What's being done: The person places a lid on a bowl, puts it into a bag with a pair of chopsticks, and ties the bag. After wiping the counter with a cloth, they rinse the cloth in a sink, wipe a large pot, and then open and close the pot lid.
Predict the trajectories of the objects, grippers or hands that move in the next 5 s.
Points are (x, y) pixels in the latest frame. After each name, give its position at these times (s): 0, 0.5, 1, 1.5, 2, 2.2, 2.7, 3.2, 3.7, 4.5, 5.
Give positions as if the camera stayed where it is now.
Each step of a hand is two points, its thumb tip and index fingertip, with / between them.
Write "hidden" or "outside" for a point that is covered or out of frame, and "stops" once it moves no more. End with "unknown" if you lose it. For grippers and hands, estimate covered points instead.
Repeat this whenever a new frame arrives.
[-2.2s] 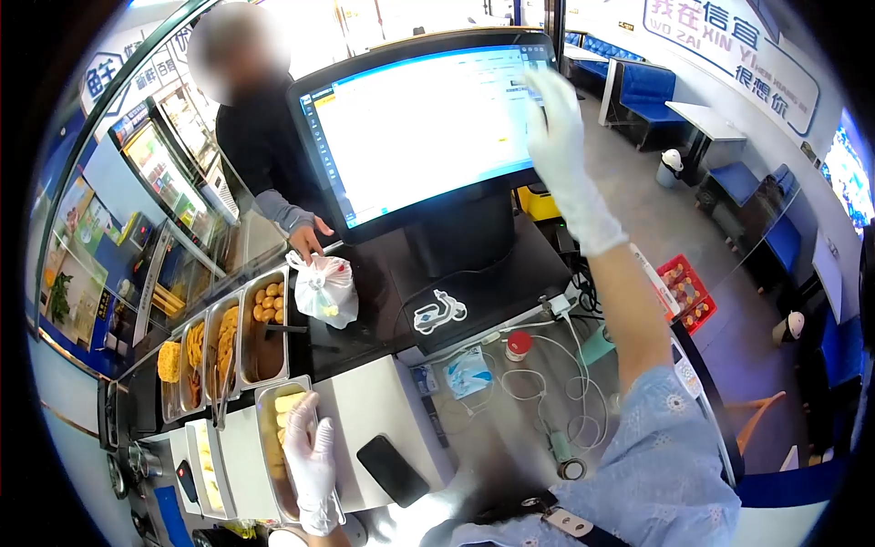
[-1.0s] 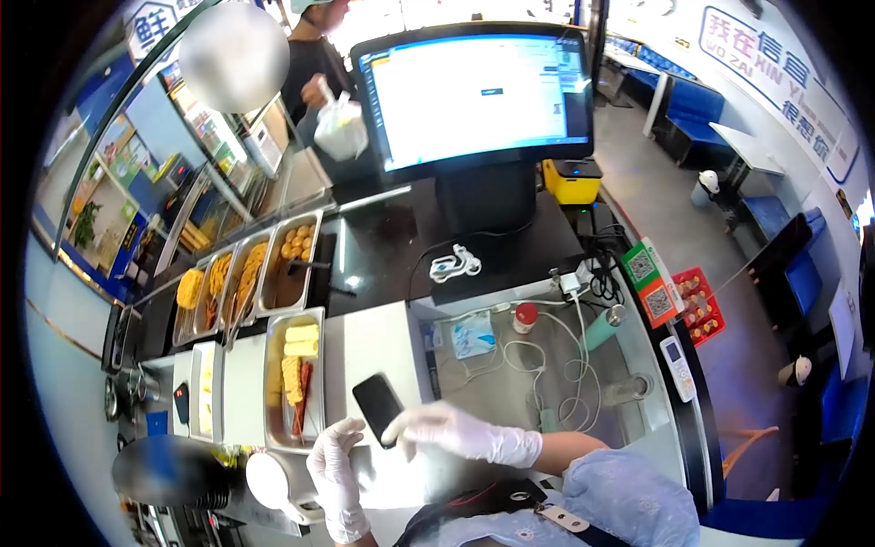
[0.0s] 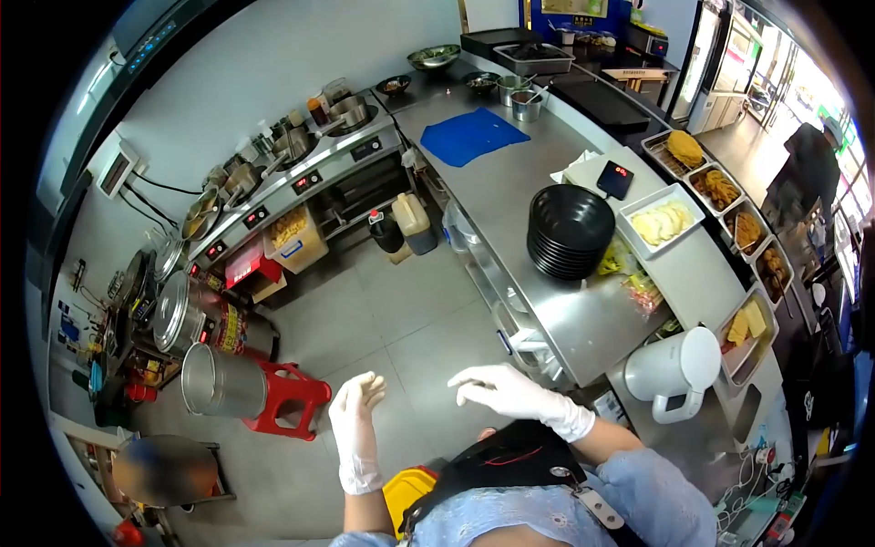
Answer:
blue cleaning cloth: (472, 137) (472, 137) (472, 137) (466, 132) (459, 123) (446, 116) (461, 113) (489, 132) (493, 129) (517, 167) (499, 163)
left hand: (358, 381)/(374, 376) (331, 247)/(341, 253) (420, 158)/(421, 154) (445, 134)/(445, 133) (444, 122)/(447, 117) (429, 113)/(433, 109) (446, 110)/(453, 105) (470, 128)/(479, 124) (474, 122)/(482, 118) (496, 159)/(507, 153) (432, 136)/(438, 138)
right hand: (463, 393)/(453, 386) (493, 186)/(493, 184) (514, 140)/(517, 140) (506, 127)/(510, 127) (468, 115)/(472, 108) (457, 105)/(456, 102) (472, 104)/(468, 101) (501, 122)/(498, 118) (509, 123)/(505, 115) (514, 168)/(530, 170) (496, 156)/(502, 158)

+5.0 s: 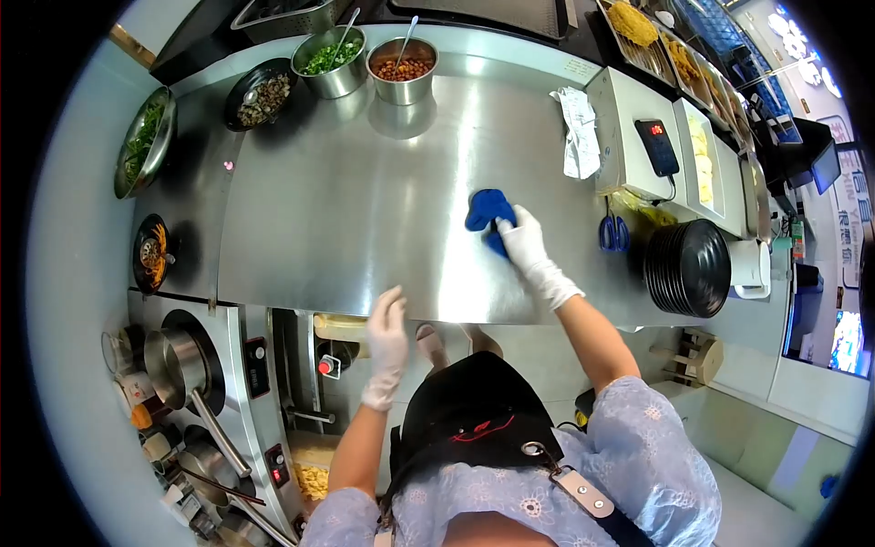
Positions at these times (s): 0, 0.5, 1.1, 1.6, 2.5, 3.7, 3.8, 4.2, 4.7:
blue cleaning cloth: (491, 215) (480, 195) (478, 269) (268, 338) outside outside outside outside outside
left hand: (395, 303)/(401, 291) (350, 351)/(356, 339) (306, 425)/(309, 416) (402, 490)/(404, 483) outside outside outside outside outside
right hand: (501, 219)/(507, 212) (478, 217)/(486, 190) (490, 263)/(494, 247) (282, 335)/(267, 324) outside outside outside outside outside

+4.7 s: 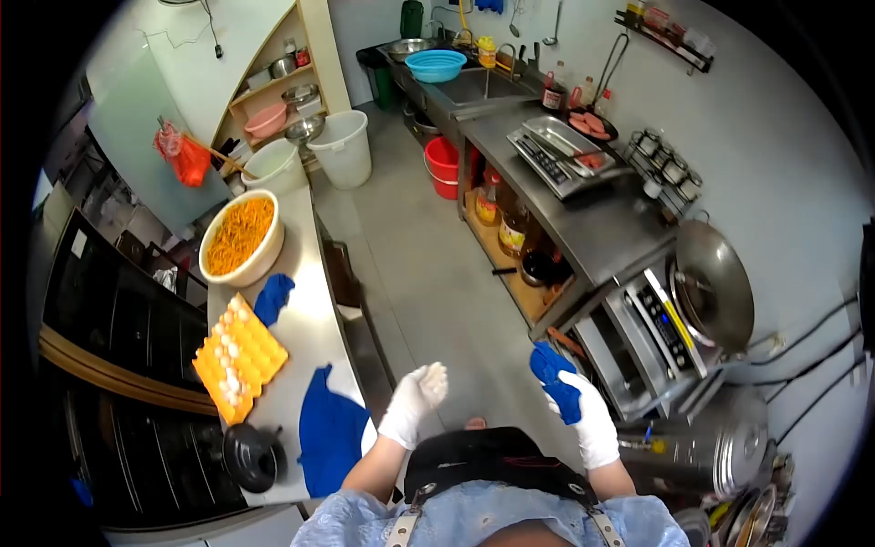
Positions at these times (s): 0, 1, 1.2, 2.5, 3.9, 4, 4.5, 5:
blue cleaning cloth: (555, 379) (486, 56) (483, 60) (492, 62) (488, 65) stops
left hand: (424, 367)/(436, 364) (367, 120)/(373, 120) (390, 89)/(396, 91) (496, 58)/(496, 61) (488, 63)/(491, 66) stops
right hand: (565, 374)/(554, 369) (491, 48)/(490, 51) (484, 57)/(485, 60) (517, 70)/(517, 69) (491, 60)/(491, 60) (491, 62)/(491, 63) (491, 65)/(491, 69) (498, 65)/(498, 69)

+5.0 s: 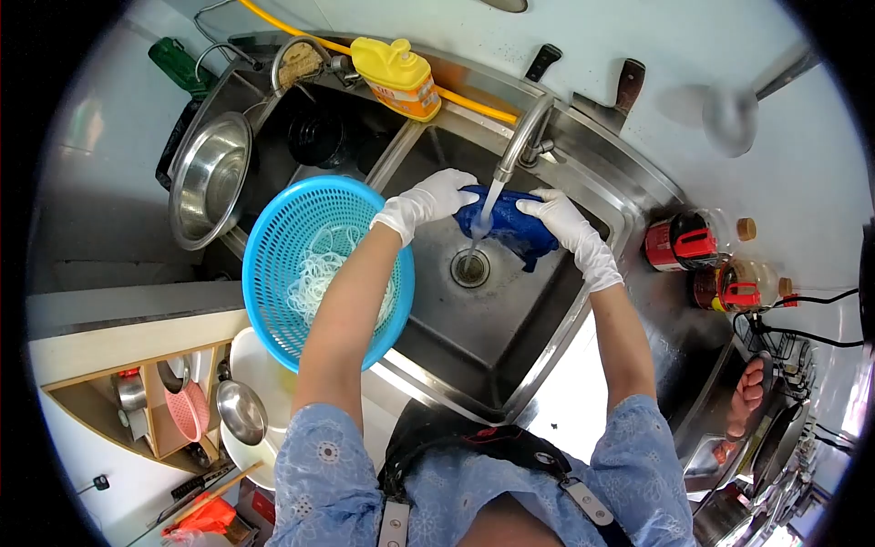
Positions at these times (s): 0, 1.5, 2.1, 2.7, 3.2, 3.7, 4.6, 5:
blue cleaning cloth: (506, 223) (490, 253) (476, 236) (492, 252) (487, 239) (487, 221) (532, 274) (516, 332)
left hand: (474, 197)/(478, 193) (461, 247)/(476, 246) (448, 232)/(474, 238) (480, 237)/(500, 249) (507, 251)/(500, 258) (480, 210)/(497, 206) (521, 263)/(547, 279) (515, 352)/(525, 369)
right hand: (518, 204)/(516, 205) (455, 249)/(460, 257) (480, 244)/(477, 231) (493, 222)/(478, 232) (467, 222)/(463, 221) (558, 160)/(559, 161) (559, 250)/(525, 254) (556, 288)/(538, 280)

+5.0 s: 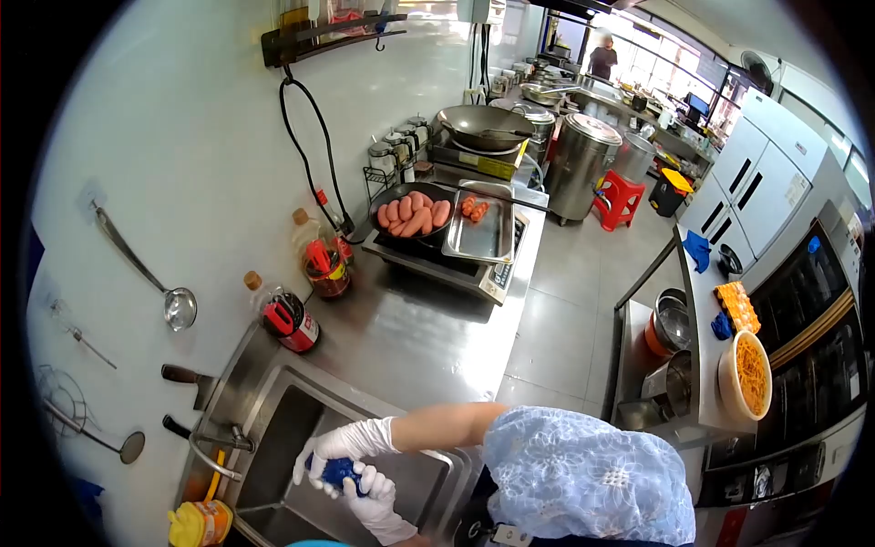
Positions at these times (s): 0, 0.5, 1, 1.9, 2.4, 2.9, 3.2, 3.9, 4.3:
blue cleaning cloth: (339, 473) (368, 493) (386, 486) (618, 249) (632, 186) (654, 164) (666, 165) (695, 152) (672, 136)
left hand: (342, 477)/(356, 469) (397, 477)/(396, 486) (383, 485)/(376, 492) (621, 246)/(613, 250) (628, 184)/(627, 189) (653, 162)/(651, 166) (666, 163)/(666, 168) (684, 159)/(685, 164) (669, 140)/(670, 141)
right hand: (308, 444)/(312, 454) (350, 465)/(350, 459) (381, 483)/(383, 484) (630, 255)/(620, 257) (644, 190)/(643, 189) (662, 168)/(660, 167) (672, 166)/(670, 167) (695, 151)/(694, 151) (678, 133)/(676, 133)

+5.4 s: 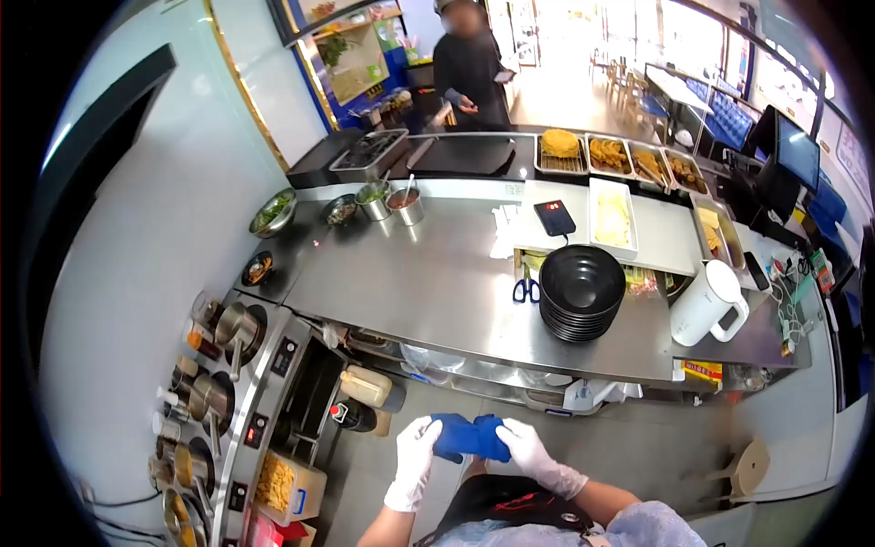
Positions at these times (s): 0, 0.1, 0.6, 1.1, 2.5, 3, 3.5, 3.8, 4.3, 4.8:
blue cleaning cloth: (470, 438) (465, 411) (456, 350) (440, 338) (449, 343) (420, 302) (426, 312) stops
left hand: (441, 421)/(442, 415) (437, 388)/(438, 385) (439, 324)/(440, 320) (430, 331)/(443, 319) (443, 328)/(459, 320) (428, 280)/(429, 288) (476, 403)/(482, 403) (524, 380)/(525, 373) (521, 373)/(524, 363) (568, 408)/(568, 407)
right hand: (497, 429)/(490, 427) (494, 401)/(488, 395) (474, 362)/(481, 352) (463, 299)/(441, 298) (434, 334)/(458, 309) (497, 390)/(492, 391) (554, 410)/(553, 409) (556, 397)/(560, 393) (578, 415)/(588, 421) (563, 413)/(565, 410)

